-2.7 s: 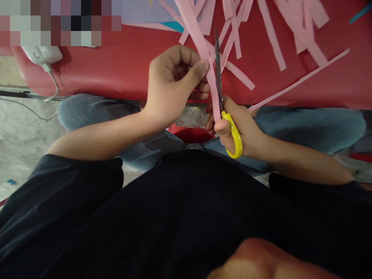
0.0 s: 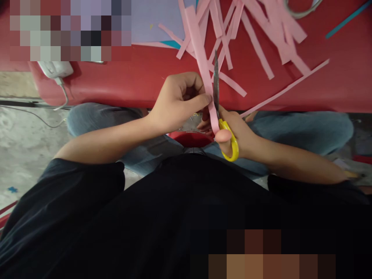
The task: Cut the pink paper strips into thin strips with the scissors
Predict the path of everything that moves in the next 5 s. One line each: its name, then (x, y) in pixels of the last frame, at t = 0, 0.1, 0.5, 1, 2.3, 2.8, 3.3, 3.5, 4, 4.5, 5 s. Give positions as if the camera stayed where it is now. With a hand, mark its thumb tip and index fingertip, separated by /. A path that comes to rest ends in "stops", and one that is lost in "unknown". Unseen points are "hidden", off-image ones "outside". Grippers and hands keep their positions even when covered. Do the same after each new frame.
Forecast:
pink paper strip: (206, 79) (206, 79) (204, 79) (204, 78) (198, 71) (189, 57) (190, 58) (195, 65) (207, 86) (208, 93) (208, 99)
left hand: (215, 97)/(200, 100) (215, 99)/(201, 101) (211, 100)/(201, 104) (221, 98)/(200, 103) (211, 71)/(202, 93) (200, 50)/(188, 81) (207, 53)/(189, 82) (210, 60)/(193, 88) (223, 93)/(203, 109) (225, 101)/(207, 114) (226, 110)/(211, 118)

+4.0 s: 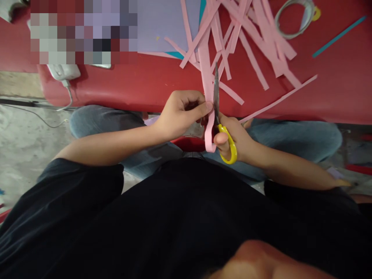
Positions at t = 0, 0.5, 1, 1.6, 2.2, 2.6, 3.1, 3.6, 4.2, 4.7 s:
yellow and red handled scissors: (219, 121) (219, 122) (219, 123) (218, 123) (218, 123) (218, 121) (217, 121) (230, 101) (198, 126) (211, 124)
pink paper strip: (209, 95) (209, 100) (209, 106) (209, 102) (208, 103) (208, 102) (208, 102) (201, 82) (128, 26) (133, 28)
left hand: (224, 101)/(204, 114) (225, 109)/(208, 120) (226, 117)/(211, 124) (222, 104)/(208, 124) (225, 106)/(207, 127) (225, 104)/(205, 126) (226, 105)/(208, 126) (204, 70)/(192, 95) outside (132, 13)/outside
right hand: (215, 141)/(199, 119) (215, 143)/(200, 123) (213, 138)/(202, 128) (210, 142)/(200, 125) (208, 143)/(200, 126) (209, 144)/(203, 128) (206, 144)/(202, 129) (234, 105)/(216, 120) (192, 132)/(192, 136) (234, 128)/(193, 131)

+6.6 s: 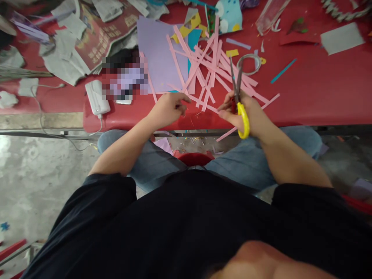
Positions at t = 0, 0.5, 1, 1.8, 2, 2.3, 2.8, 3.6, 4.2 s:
yellow and red handled scissors: (238, 99) (215, 107) (213, 111) (218, 113) (218, 113) (210, 120) (208, 128) (206, 130) (205, 130)
pink paper strip: (201, 103) (195, 101) (191, 98) (176, 87) (175, 88) (173, 85) (173, 80) (176, 85) (179, 89)
left hand: (181, 109)/(190, 102) (183, 117)/(188, 110) (190, 125)/(193, 121) (190, 102)/(183, 81) (186, 94)/(181, 82) (189, 95)/(185, 93) (188, 103)/(186, 95) (192, 110)/(184, 97) (193, 114)/(188, 101)
right hand: (218, 113)/(223, 104) (219, 114)/(219, 108) (217, 117)/(216, 111) (202, 133)/(210, 123) (201, 132)/(209, 122) (203, 131)/(204, 129) (198, 138)/(202, 137) (193, 140)/(204, 138) (191, 138)/(204, 139)

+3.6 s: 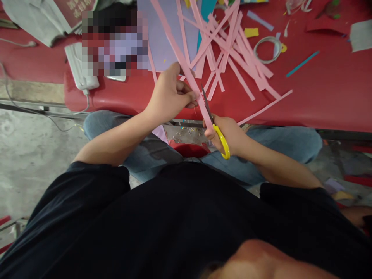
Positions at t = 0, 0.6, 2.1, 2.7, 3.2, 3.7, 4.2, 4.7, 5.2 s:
yellow and red handled scissors: (212, 122) (211, 122) (222, 107) (233, 97) (235, 98) (213, 120) (211, 124) stops
pink paper strip: (183, 62) (185, 68) (182, 70) (177, 62) (190, 75) (189, 71) (192, 73) stops
left hand: (199, 96)/(192, 79) (199, 101)/(195, 84) (194, 94)/(187, 61) (191, 80)/(184, 56) (211, 114)/(201, 116) (203, 92)/(191, 102) (202, 100)/(197, 105) stops
right hand: (197, 131)/(207, 130) (195, 129)/(207, 132) (203, 120)/(213, 119) (202, 117)/(218, 106) (208, 110)/(219, 104) (206, 132)/(201, 124) (203, 136)/(201, 129) stops

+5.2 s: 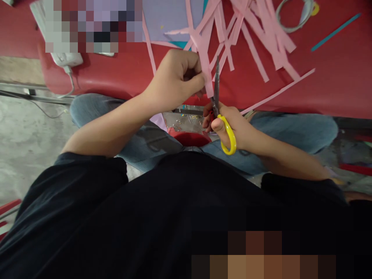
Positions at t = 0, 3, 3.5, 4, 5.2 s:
pink paper strip: (198, 42) (199, 53) (197, 56) (194, 54) (196, 51)
left hand: (206, 80)/(203, 88) (219, 88)/(202, 98) (212, 99)/(204, 105) (208, 102)/(208, 108) (209, 90)/(209, 107)
right hand: (210, 123)/(205, 117) (221, 126)/(205, 116) unknown

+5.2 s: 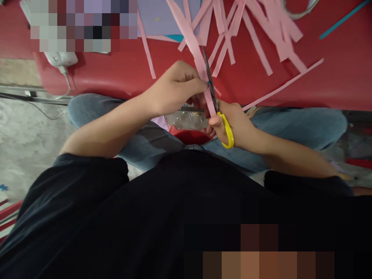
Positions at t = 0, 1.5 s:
yellow and red handled scissors: (216, 107) (223, 97)
left hand: (207, 86)/(207, 104) (207, 66)/(207, 91)
right hand: (204, 118)/(204, 117) (210, 118)/(211, 109)

